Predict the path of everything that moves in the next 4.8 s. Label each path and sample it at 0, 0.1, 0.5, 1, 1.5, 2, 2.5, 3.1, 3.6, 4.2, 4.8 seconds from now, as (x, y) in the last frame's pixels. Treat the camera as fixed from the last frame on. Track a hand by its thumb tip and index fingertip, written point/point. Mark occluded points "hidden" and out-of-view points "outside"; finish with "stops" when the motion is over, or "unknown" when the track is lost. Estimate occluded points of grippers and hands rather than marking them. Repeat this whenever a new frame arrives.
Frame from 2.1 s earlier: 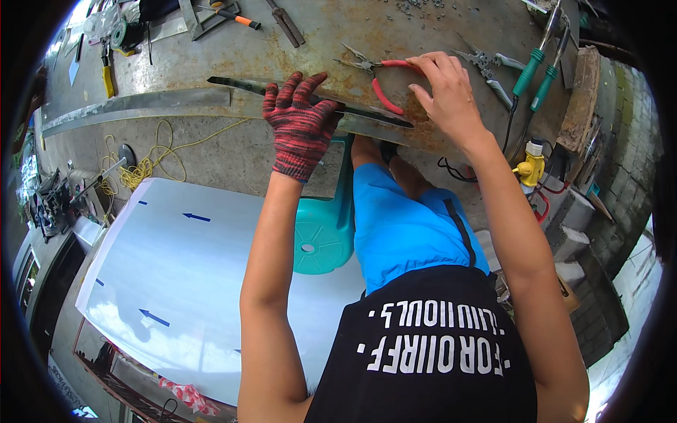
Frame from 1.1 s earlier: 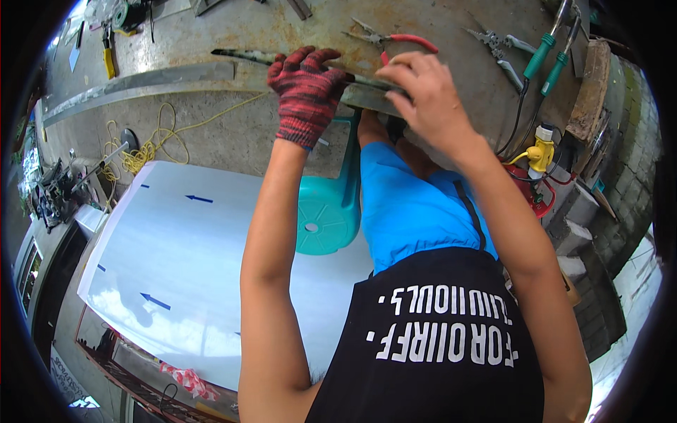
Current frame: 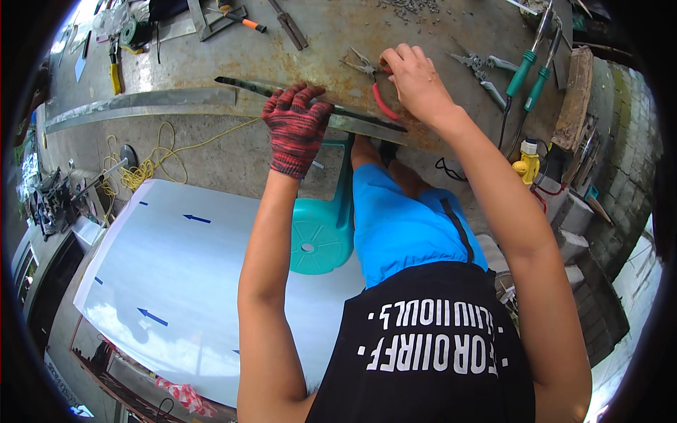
red-handled needle-nose pliers: (376, 75) (377, 75) (458, 57) (407, 176) (377, 171) (376, 166) (340, 126) (344, 128) (343, 118) (341, 107) (341, 108)
narrow dark metal strip: (314, 104) (314, 104) (318, 94) (328, 102) stops
left hand: (326, 114)/(328, 107) (325, 115)/(328, 109) (327, 102)/(330, 95) (337, 114)/(342, 105) (383, 200)/(389, 169) (382, 179)/(386, 149) (346, 144)/(283, 91) (349, 123)/(322, 108) (357, 112)/(337, 94) (355, 102)/(339, 84) (350, 105)/(336, 89)
right hand: (396, 77)/(386, 60) (400, 76)/(387, 61) (472, 75)/(474, 62) (415, 170)/(411, 179) (382, 151)/(370, 194) (401, 136)/(371, 169) (411, 163)/(405, 150) (439, 162)/(433, 151) (435, 162)/(430, 153) (441, 155)/(436, 148) (443, 149)/(438, 141)

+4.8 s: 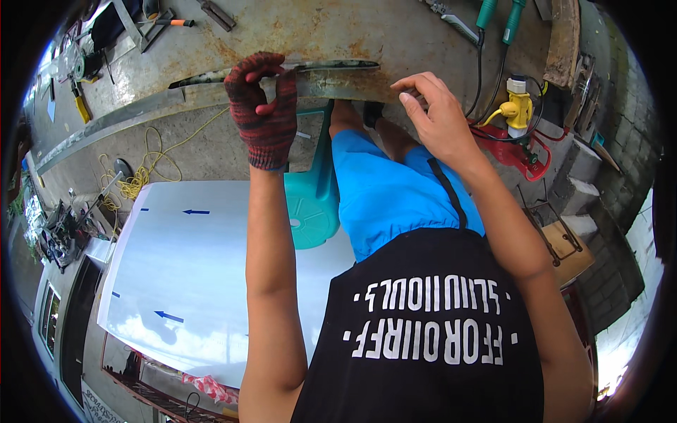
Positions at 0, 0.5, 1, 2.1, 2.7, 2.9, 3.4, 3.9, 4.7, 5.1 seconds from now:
left hand: (286, 72)/(261, 60) (284, 84)/(262, 69) (281, 78)/(261, 66) (278, 84)/(256, 75) (287, 79)/(268, 73) (286, 76)/(266, 71) (282, 70)/(257, 65) (281, 72)/(258, 71) (278, 66)/(260, 61) (286, 66)/(269, 62)
right hand: (406, 97)/(400, 89) (396, 89)/(391, 82) (394, 88)/(389, 80) unknown

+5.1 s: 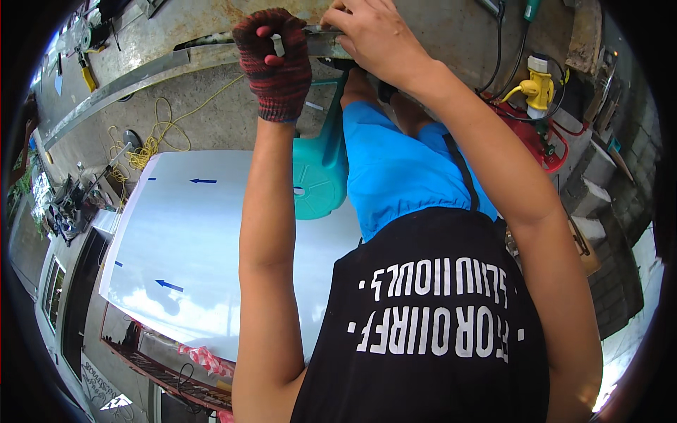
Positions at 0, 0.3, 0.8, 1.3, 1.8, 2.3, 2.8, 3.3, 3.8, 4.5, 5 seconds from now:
red-handled needle-nose pliers: (275, 37) (274, 49) (276, 60) (278, 54) (284, 51) (281, 51) (282, 55) stops
left hand: (292, 24)/(274, 19) (292, 31)/(277, 31) (291, 40)/(279, 41) (296, 35)/(280, 35) (294, 35)/(287, 34) (293, 35)/(288, 33) (292, 35)/(284, 38) (293, 37)/(285, 38) stops
right hand: (340, 31)/(330, 19) (372, 32)/(366, 18) (452, 71)/(450, 57) (328, 40)/(336, 25) (328, 41)/(336, 29) (427, 7)/outside (470, 70)/(474, 61) (465, 64)/(468, 55) outside (453, 4)/outside (494, 32)/outside

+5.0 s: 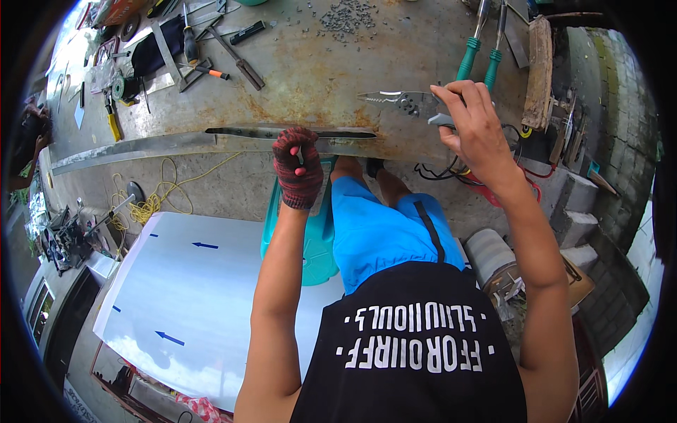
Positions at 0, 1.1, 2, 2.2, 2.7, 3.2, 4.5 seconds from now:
red-handled needle-nose pliers: (298, 153) (298, 153) (295, 155) (297, 157) (309, 155) (312, 155) (315, 155)
grey-handled wire stripper pliers: (417, 105) (417, 110) (421, 109) (414, 102) (394, 112) (392, 129) (361, 149)
left hand: (307, 139)/(302, 139) (307, 138)/(303, 139) (305, 139)/(298, 138) (306, 139)/(301, 141) (319, 144)/(314, 141) (322, 145)/(321, 142) (326, 149)/(321, 138)
right hand: (452, 125)/(438, 87) (451, 131)/(439, 93) (425, 134)/(444, 103) (422, 136)/(437, 102) (446, 131)/(373, 115) (399, 159)/(390, 108) (405, 148)/(380, 112)

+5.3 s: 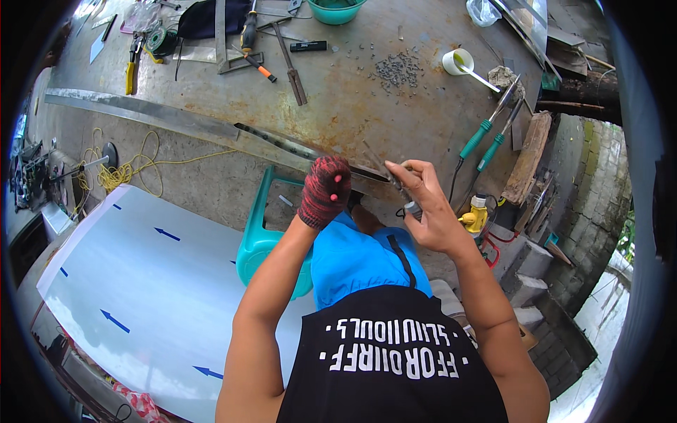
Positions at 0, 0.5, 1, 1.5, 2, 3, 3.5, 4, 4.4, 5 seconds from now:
grey-handled wire stripper pliers: (399, 185) (422, 181) (426, 185) (416, 185) stops
right hand: (405, 211)/(389, 164) (424, 226)/(419, 153) (438, 231)/(414, 164) (410, 224)/(391, 183) (406, 219)/(391, 197) (403, 220)/(387, 198) (412, 222)/(386, 195) (411, 219)/(389, 198) (411, 218)/(385, 192) (410, 218)/(383, 194)

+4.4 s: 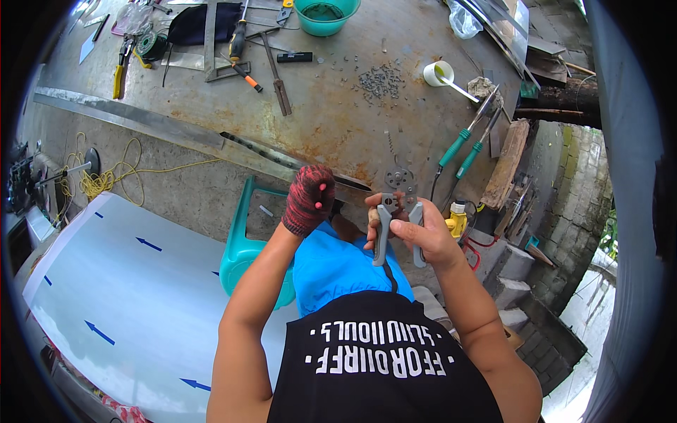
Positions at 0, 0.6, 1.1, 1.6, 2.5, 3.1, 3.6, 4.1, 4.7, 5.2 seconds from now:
red-handled needle-nose pliers: (322, 191) (321, 193) (321, 192) (334, 194) (342, 204) (304, 193) (304, 184) (303, 177) (303, 174) (299, 183)
grey-handled wire stripper pliers: (400, 190) (399, 190) (397, 190) (368, 119) hidden hidden hidden hidden hidden hidden
left hand: (330, 186)/(330, 183) (326, 185)/(329, 184) (327, 184)/(329, 182) (335, 188)/(337, 183) (351, 199)/(344, 195) (316, 182)/(315, 182) (314, 177)/(307, 169) (314, 167)/(313, 166) (314, 166)/(311, 162) (312, 173)/(307, 171)
right hand: (395, 224)/(369, 200) (393, 224)/(367, 202) (388, 224)/(367, 205) (356, 150)/(348, 119) (205, 17)/(219, 8) (407, 125)/(402, 114) (399, 207)/(393, 196) (402, 211)/(395, 200) (403, 196)/(396, 185) (367, 196)/(364, 179)

